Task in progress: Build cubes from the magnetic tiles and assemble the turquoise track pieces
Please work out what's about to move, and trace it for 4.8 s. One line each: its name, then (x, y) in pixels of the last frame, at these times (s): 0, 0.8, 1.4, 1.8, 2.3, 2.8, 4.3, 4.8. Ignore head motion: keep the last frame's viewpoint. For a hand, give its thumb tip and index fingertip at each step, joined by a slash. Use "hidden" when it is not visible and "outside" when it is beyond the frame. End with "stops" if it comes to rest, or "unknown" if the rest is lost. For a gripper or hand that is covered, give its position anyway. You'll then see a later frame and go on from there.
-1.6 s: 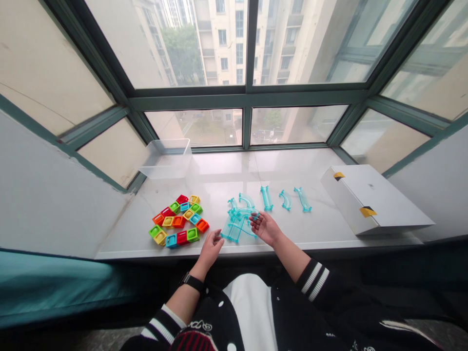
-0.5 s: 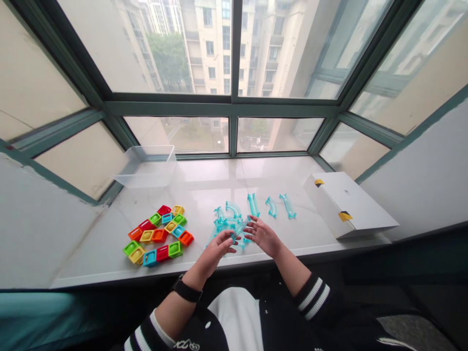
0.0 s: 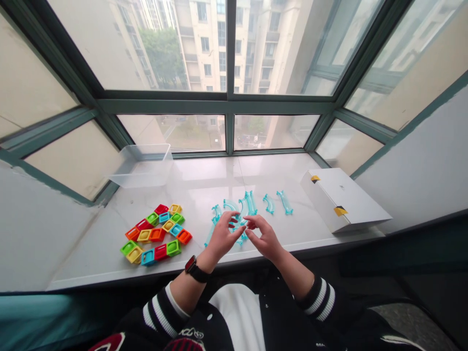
curved turquoise track piece: (242, 211) (257, 208) (271, 202) stops
left hand: (245, 225)/(241, 214) (260, 230)/(259, 213) (276, 220)/(272, 205) (277, 216)/(268, 201) (276, 217)/(267, 202) (276, 217)/(268, 203) stops
right hand: (247, 231)/(245, 219) (263, 223)/(263, 221) (276, 212)/(275, 210) (273, 211)/(271, 209) (273, 212)/(270, 209) (272, 213)/(268, 209) (273, 221)/(275, 211) (273, 220)/(273, 210)

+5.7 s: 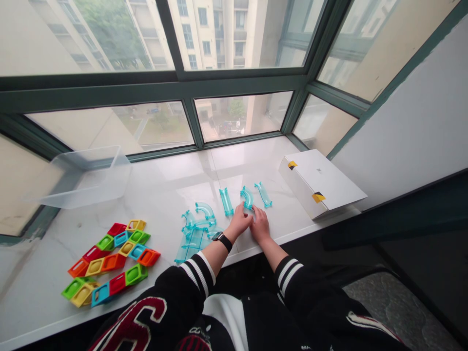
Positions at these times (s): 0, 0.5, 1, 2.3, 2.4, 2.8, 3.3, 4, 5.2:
left hand: (252, 217)/(245, 200) (252, 218)/(243, 200) (252, 218)/(243, 201) (254, 221)/(245, 204) (253, 230)/(249, 210) (182, 251)/(183, 239) (186, 264)/(184, 249) (199, 262)/(209, 244) (191, 260)/(202, 242)
right hand: (252, 217)/(251, 206) (252, 218)/(251, 205) (252, 218)/(253, 204) (255, 219)/(254, 205) (255, 219)/(255, 206) (257, 218)/(258, 216) (233, 241)/(233, 231) (234, 249)/(227, 244) (236, 246)/(239, 242)

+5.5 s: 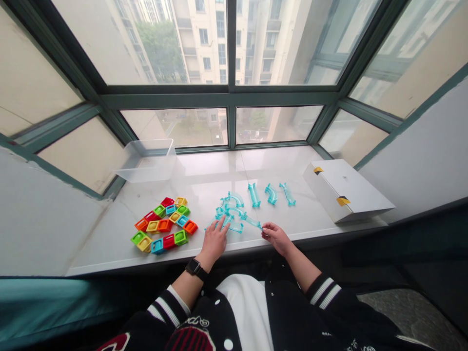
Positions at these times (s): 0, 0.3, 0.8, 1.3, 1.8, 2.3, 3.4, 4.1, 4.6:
curved turquoise track piece: (252, 220) (252, 220) (244, 227) (241, 223) (255, 205) (274, 194) (273, 190) stops
left hand: (222, 236)/(231, 224) (228, 233)/(232, 223) (235, 226)/(231, 216) (233, 224)/(231, 214) (243, 222)/(244, 212) (275, 213)/(273, 200) (275, 205)/(269, 194) stops
right hand: (263, 229)/(264, 229) (263, 228)/(264, 226) (258, 234)/(257, 233) (255, 233)/(253, 230) (267, 220)/(264, 219) (280, 206)/(276, 205) (277, 199)/(273, 198) (277, 200)/(273, 196) (277, 210)/(279, 201)

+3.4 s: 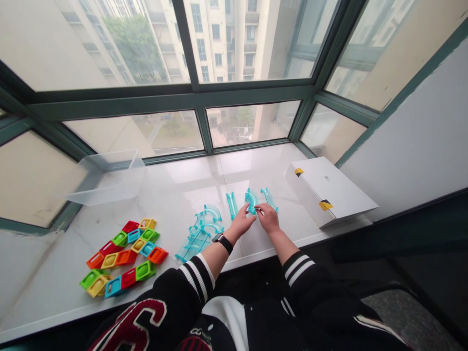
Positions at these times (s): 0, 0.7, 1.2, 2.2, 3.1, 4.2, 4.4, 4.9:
straight turquoise track piece: (182, 259) (182, 259) (182, 259) (182, 259) (168, 276) (171, 270) (169, 270) (194, 255)
left hand: (256, 217)/(250, 203) (257, 219)/(249, 203) (257, 220)/(249, 203) (183, 263)/(182, 250) (192, 263)/(187, 247) stops
right hand: (258, 209)/(253, 208) (258, 210)/(253, 206) (259, 221)/(262, 211) (264, 223)/(263, 222) (221, 253)/(221, 242) (220, 247)/(217, 251) (223, 246)/(218, 250) (251, 239)/(243, 239)

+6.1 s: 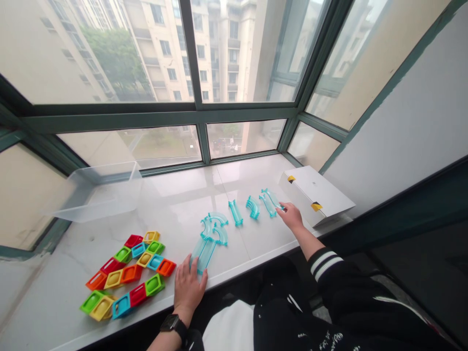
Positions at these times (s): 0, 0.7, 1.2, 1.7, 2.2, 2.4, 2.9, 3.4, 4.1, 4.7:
straight turquoise track piece: (207, 254) (207, 254) (207, 254) (207, 254) (207, 254) (207, 254) (207, 254) (207, 254) (215, 257) (217, 258)
left hand: (202, 269)/(198, 259) (203, 270)/(199, 258) (203, 270)/(199, 259) (203, 270)/(197, 259) (203, 271)/(198, 259) (203, 271)/(198, 259) (203, 270)/(198, 259) (209, 272)/(201, 261) (204, 273)/(199, 261) (186, 270)/(192, 262)
right hand: (277, 208)/(278, 204) (269, 206)/(270, 203) (269, 207)/(270, 203) (270, 209)/(272, 205) (272, 215)/(273, 208) (274, 219)/(274, 211) (257, 242)/(252, 240) (223, 267)/(215, 253) (224, 275)/(215, 262) (224, 278)/(216, 263)

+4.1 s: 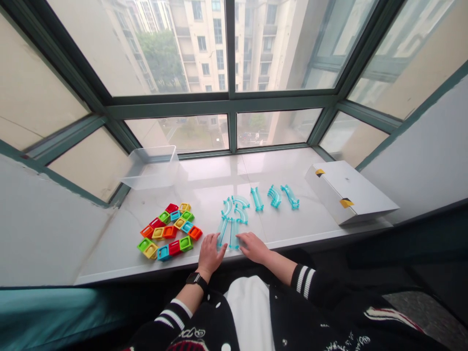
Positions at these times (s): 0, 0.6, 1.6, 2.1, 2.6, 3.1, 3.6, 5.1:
straight turquoise track piece: (222, 233) (219, 230) (203, 233) (217, 226) (244, 210) (252, 202) (258, 197) (256, 198)
straight turquoise track piece: (234, 234) (236, 235) (235, 231) (233, 230) (227, 227) stops
left hand: (224, 243)/(221, 233) (210, 236)/(215, 233) (189, 238)/(197, 237) (210, 235)/(211, 232) (243, 226)/(242, 214) (257, 225)/(255, 212) (262, 213)/(258, 204) (262, 210)/(258, 204)
right hand: (241, 249)/(234, 236) (241, 252)/(235, 238) (249, 231)/(239, 229) (246, 231)/(237, 225) (247, 237)/(244, 218) (259, 219)/(254, 214) (265, 208)/(261, 204) (264, 204)/(259, 201)

